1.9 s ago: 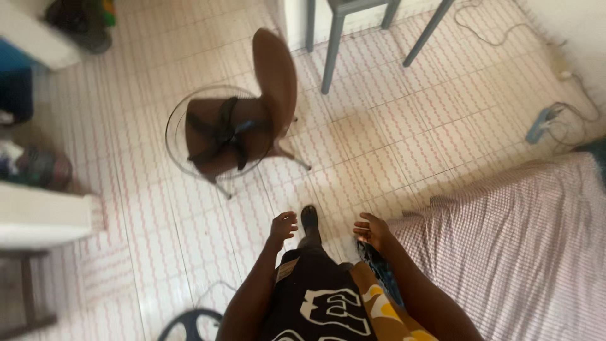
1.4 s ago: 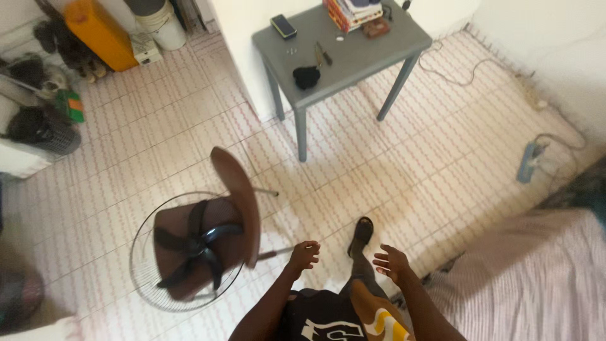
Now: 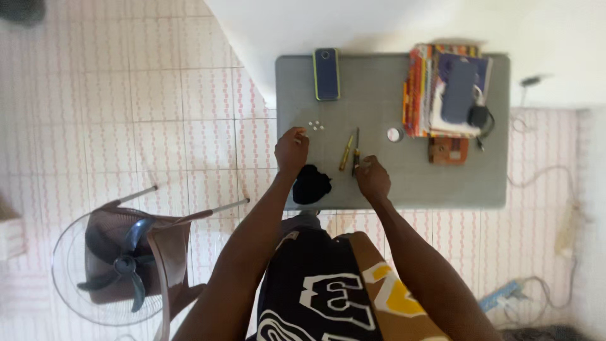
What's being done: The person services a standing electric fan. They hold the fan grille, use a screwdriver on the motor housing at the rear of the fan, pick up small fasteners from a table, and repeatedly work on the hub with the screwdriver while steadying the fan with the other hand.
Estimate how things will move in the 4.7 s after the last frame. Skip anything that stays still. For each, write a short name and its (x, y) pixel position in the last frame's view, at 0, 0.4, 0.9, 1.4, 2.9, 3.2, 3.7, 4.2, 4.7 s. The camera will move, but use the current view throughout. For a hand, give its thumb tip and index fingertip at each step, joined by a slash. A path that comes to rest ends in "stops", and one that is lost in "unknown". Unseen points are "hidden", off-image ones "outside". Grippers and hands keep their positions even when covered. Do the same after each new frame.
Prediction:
black and yellow screwdriver: (357, 154) (352, 152) (348, 159) (318, 226) outside outside outside outside outside
left hand: (306, 130)/(304, 125) (309, 124)/(311, 121) (319, 127)/(323, 134) (289, 206)/(296, 203) outside outside outside outside outside
right hand: (356, 164)/(365, 158) (347, 156)/(357, 151) (349, 167)/(347, 157) (324, 226)/(308, 213) outside outside outside outside outside

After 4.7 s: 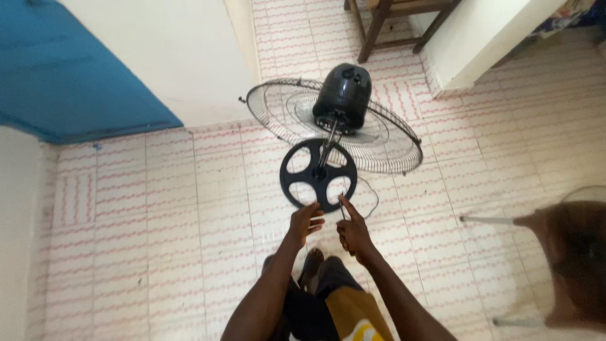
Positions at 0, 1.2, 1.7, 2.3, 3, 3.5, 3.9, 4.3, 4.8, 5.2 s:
black and yellow screwdriver: (344, 224) (345, 187) (351, 190) (344, 168) (340, 160) (341, 159) (339, 161) (342, 156) (344, 157) (341, 166)
left hand: (315, 203)/(319, 206) (326, 147)/(336, 143) (330, 149)/(338, 144) (324, 143)/(329, 133) (317, 139)/(322, 132) stops
right hand: (340, 224)/(341, 198) (341, 180)/(353, 157) (347, 185)/(361, 163) (337, 164)/(348, 138) (332, 154)/(344, 131) (336, 151)/(349, 136) (336, 153)/(345, 143) (338, 157)/(343, 147) (338, 158)/(348, 147) (341, 163)/(342, 163)

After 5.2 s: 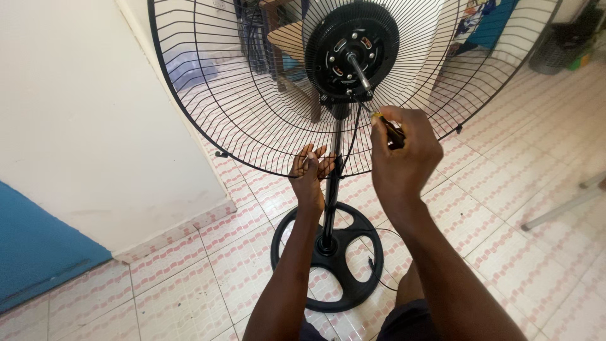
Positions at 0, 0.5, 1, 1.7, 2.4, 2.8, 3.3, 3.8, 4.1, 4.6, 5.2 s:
black and yellow screwdriver: (383, 122) (377, 119) (375, 112) (372, 104) (364, 104) (365, 109) (369, 108) (372, 118) (384, 151) (376, 198) outside
left hand: (312, 153)/(312, 145) (313, 151)/(313, 142) (313, 147)/(313, 140) (311, 144)/(311, 136) (307, 143)/(307, 136) (308, 143)/(309, 136) (308, 143)/(309, 136) (309, 141)/(309, 133) (304, 139)/(302, 131) (317, 180)/(336, 178) outside
right hand: (378, 118)/(383, 110) (371, 118)/(383, 106) (382, 120)/(398, 97) (373, 111)/(390, 103) (362, 111)/(379, 110) (367, 111)/(382, 116) (367, 114)/(389, 95) (384, 111)/(382, 103) (402, 146)/(389, 145) (393, 193)/(377, 200) outside

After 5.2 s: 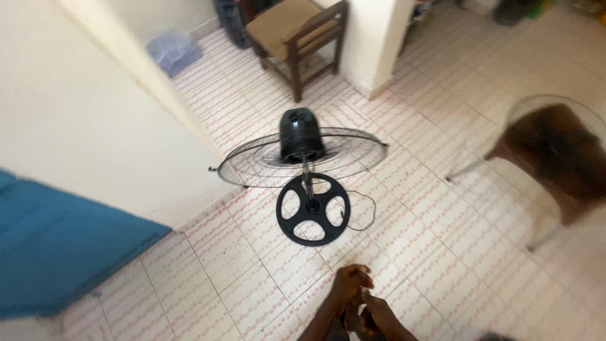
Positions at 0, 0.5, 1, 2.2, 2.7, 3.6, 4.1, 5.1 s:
black and yellow screwdriver: (365, 297) outside outside outside outside outside outside outside
left hand: (367, 269)/(371, 268) (511, 320)/(518, 322) outside outside outside outside outside outside
right hand: (360, 285)/(359, 314) (508, 340)/outside outside outside outside outside outside outside

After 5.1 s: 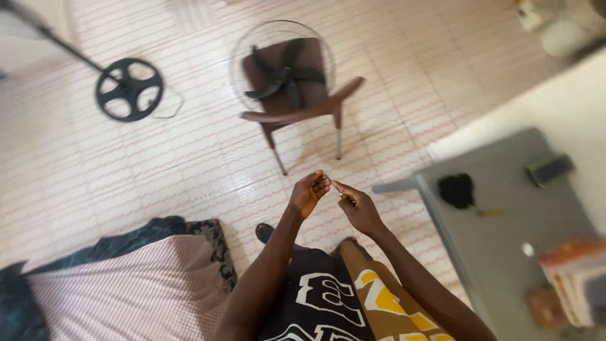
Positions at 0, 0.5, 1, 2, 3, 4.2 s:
black and yellow screwdriver: (344, 196) (215, 176) (137, 145) (27, 99) outside (74, 81)
left hand: (317, 168)/(324, 169) (179, 159)/(187, 156) (96, 141)/(105, 136) (1, 95)/(13, 94) outside (44, 41)/(64, 43)
right hand: (339, 199)/(333, 178) (211, 184)/(200, 168) (138, 151)/(122, 142) (25, 107)/(6, 92) outside (66, 81)/(78, 68)

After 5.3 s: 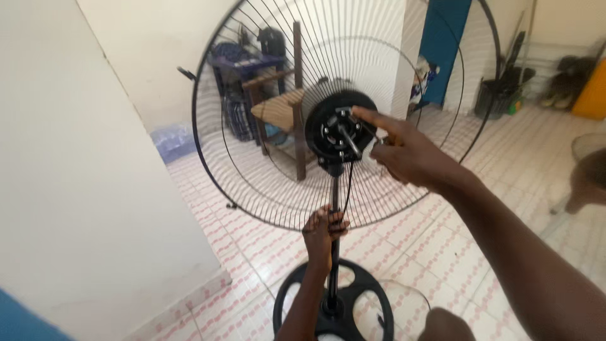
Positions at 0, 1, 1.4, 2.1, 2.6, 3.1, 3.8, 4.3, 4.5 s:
black and yellow screwdriver: (379, 140) (371, 124) (379, 123) (367, 126) (372, 127) (365, 125) (366, 123) (368, 120) (365, 118)
right hand: (373, 152)/(359, 107) (374, 140)/(381, 116) (374, 128)/(385, 118) (366, 132)/(369, 123) (371, 131)/(377, 126) (371, 138)/(369, 120) (369, 130)/(380, 101) (371, 121)/(373, 112) (374, 126)/(370, 112)

